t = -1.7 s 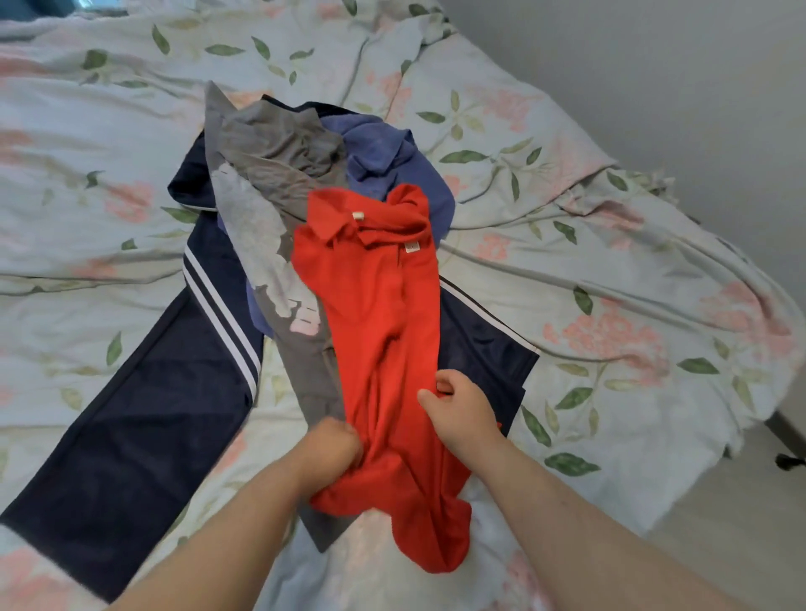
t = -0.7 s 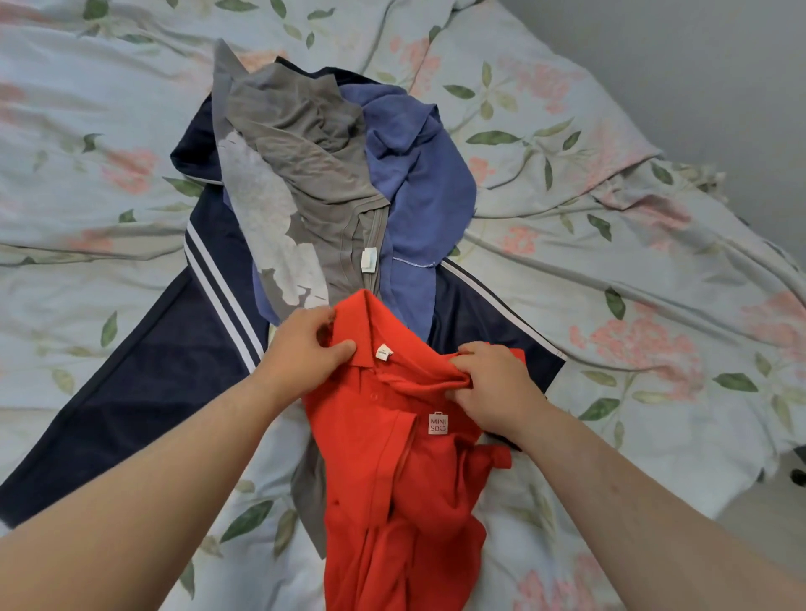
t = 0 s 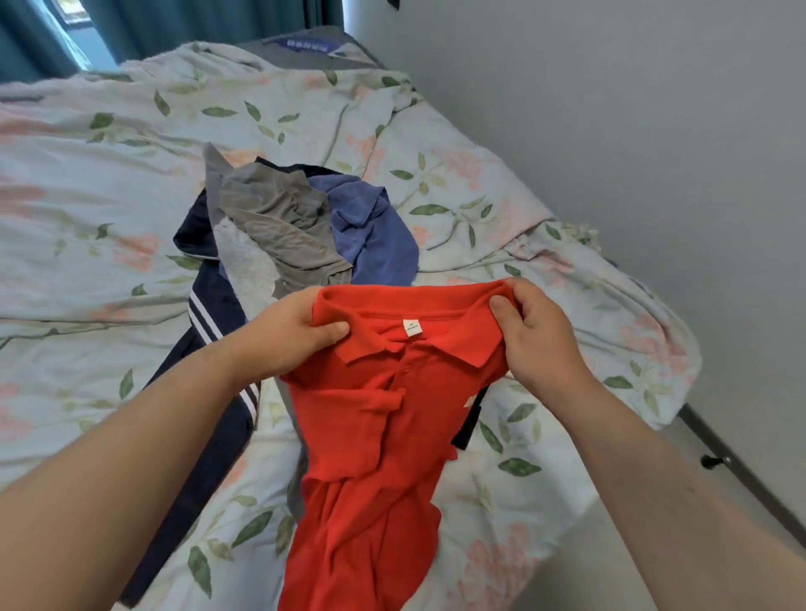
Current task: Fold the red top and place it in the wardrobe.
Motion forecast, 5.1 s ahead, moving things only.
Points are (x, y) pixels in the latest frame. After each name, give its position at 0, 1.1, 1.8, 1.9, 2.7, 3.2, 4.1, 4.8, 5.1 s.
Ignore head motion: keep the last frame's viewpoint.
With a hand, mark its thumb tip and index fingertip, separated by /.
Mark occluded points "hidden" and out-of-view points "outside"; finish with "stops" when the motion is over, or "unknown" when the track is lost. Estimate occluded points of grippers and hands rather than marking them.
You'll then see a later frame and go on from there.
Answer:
red polo shirt: (384, 447) hidden hidden hidden outside (48, 527) (10, 539) (19, 521) (17, 506)

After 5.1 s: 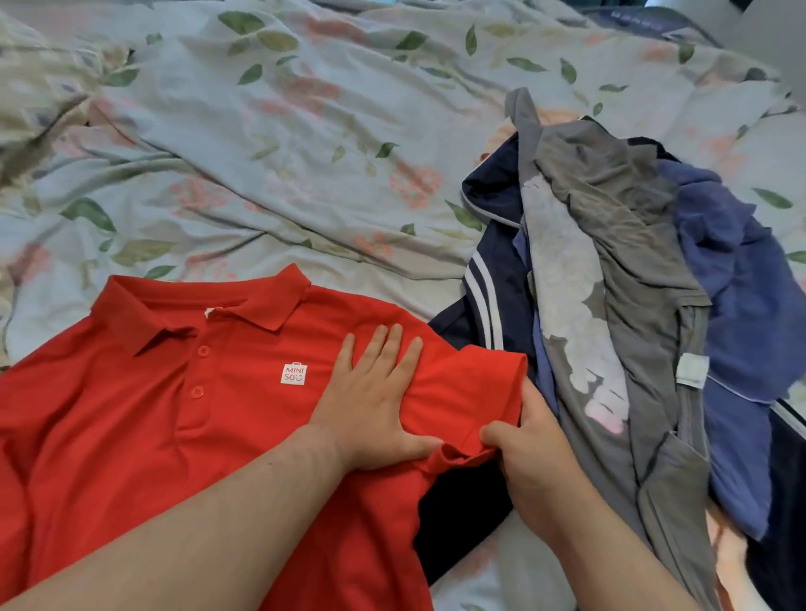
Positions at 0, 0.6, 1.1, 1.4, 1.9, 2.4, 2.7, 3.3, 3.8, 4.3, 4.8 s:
red polo shirt: (208, 454) (167, 534) (144, 491) (127, 495) (130, 504) (134, 525) (224, 485) (181, 605) outside outside outside
left hand: (440, 436)/(415, 331) outside outside outside outside (23, 460)/(29, 449) (110, 401)/(96, 342) (60, 457)/(45, 467) outside outside outside
right hand: (478, 439)/(470, 367) (202, 492)/(199, 434) (30, 491)/(32, 450) outside outside/(34, 455) (194, 402)/(170, 397) (343, 367)/(362, 299) (346, 408)/(321, 413) outside outside outside

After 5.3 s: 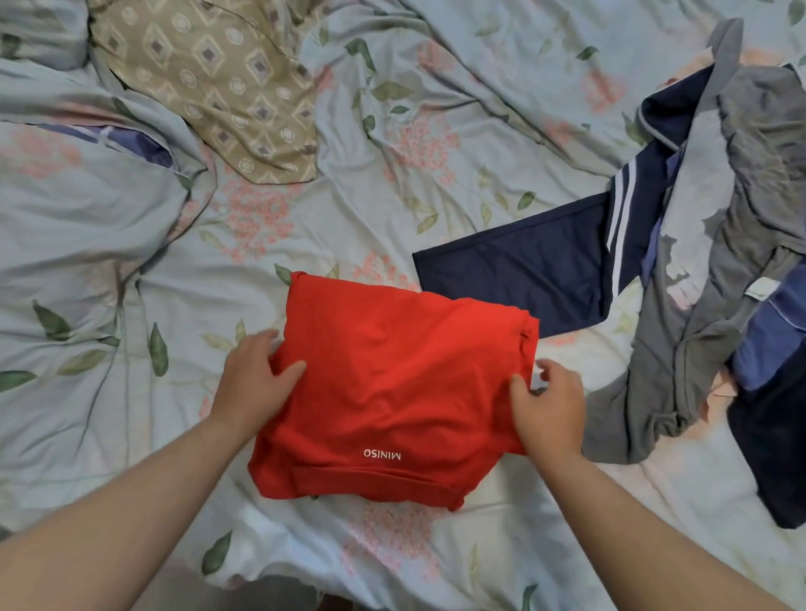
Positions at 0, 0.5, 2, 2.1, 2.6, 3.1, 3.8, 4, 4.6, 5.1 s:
red polo shirt: (397, 384) (401, 342) (382, 308) (366, 305) (329, 290) (346, 338) (358, 431) (350, 415) (362, 378) (308, 399)
left hand: (300, 363)/(276, 337) (316, 244)/(309, 240) (423, 238)/(430, 230) (376, 230)/(382, 219) (300, 287)/(283, 296) (317, 380)/(319, 370) (308, 449)/(315, 437) (293, 437)/(307, 416) (327, 354)/(317, 361) (256, 396)/(259, 383)
right hand: (514, 378)/(529, 365) (528, 272)/(544, 284) (416, 328)/(433, 296) (371, 319)/(389, 286) (351, 311)/(364, 303) (380, 372)/(383, 369) (424, 433)/(410, 425) (418, 414)/(408, 420) (412, 358)/(411, 375) (338, 335)/(346, 330)

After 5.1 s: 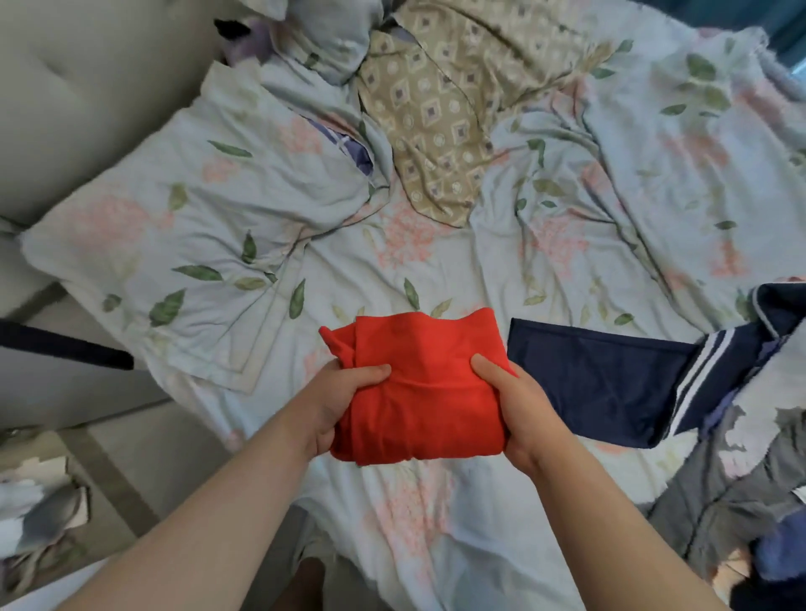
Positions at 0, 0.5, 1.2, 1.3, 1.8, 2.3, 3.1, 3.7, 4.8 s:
right hand: (468, 354)/(466, 352) outside unknown

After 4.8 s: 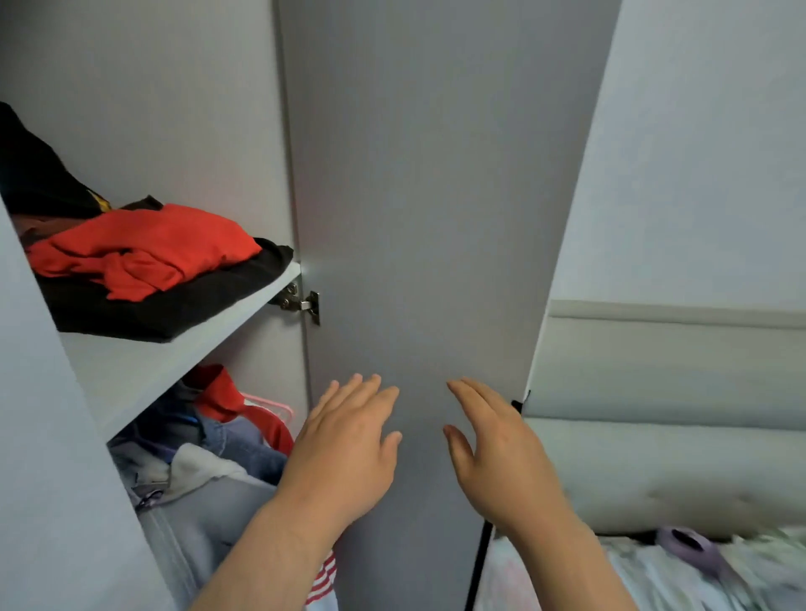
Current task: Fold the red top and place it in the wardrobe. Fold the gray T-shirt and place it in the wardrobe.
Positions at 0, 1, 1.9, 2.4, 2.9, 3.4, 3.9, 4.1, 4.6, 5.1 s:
left hand: (401, 414)/(400, 361) (698, 515)/(711, 476) outside unknown
right hand: (449, 427)/(450, 379) outside unknown

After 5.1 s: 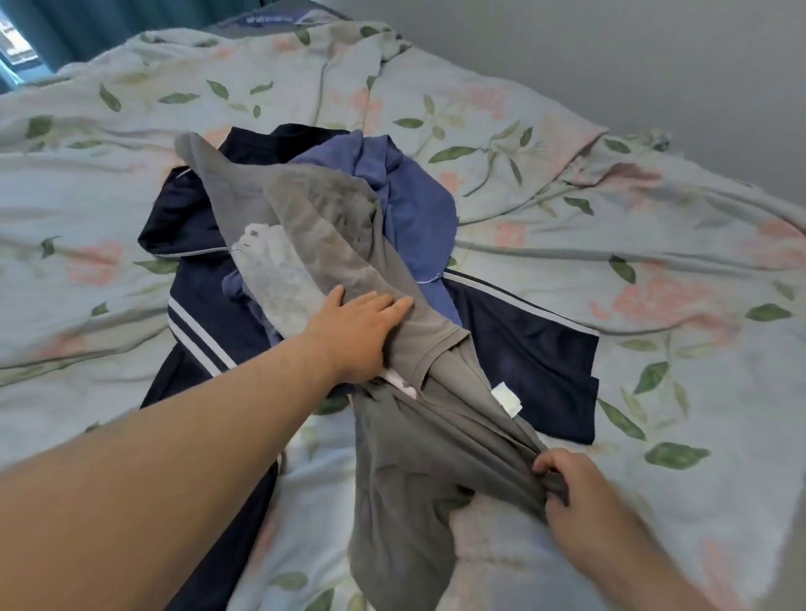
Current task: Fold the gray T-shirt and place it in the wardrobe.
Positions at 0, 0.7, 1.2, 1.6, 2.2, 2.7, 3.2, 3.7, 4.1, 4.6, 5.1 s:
gray printed T-shirt: (397, 359) (403, 376) (486, 511) hidden hidden outside (437, 516) (447, 456) (453, 453) (462, 473) (448, 492)
left hand: (380, 346)/(410, 287) (431, 337)/(419, 341) (398, 248)/(416, 265) unknown
right hand: (561, 501)/(532, 480) (548, 485)/(548, 472) (788, 565)/outside unknown

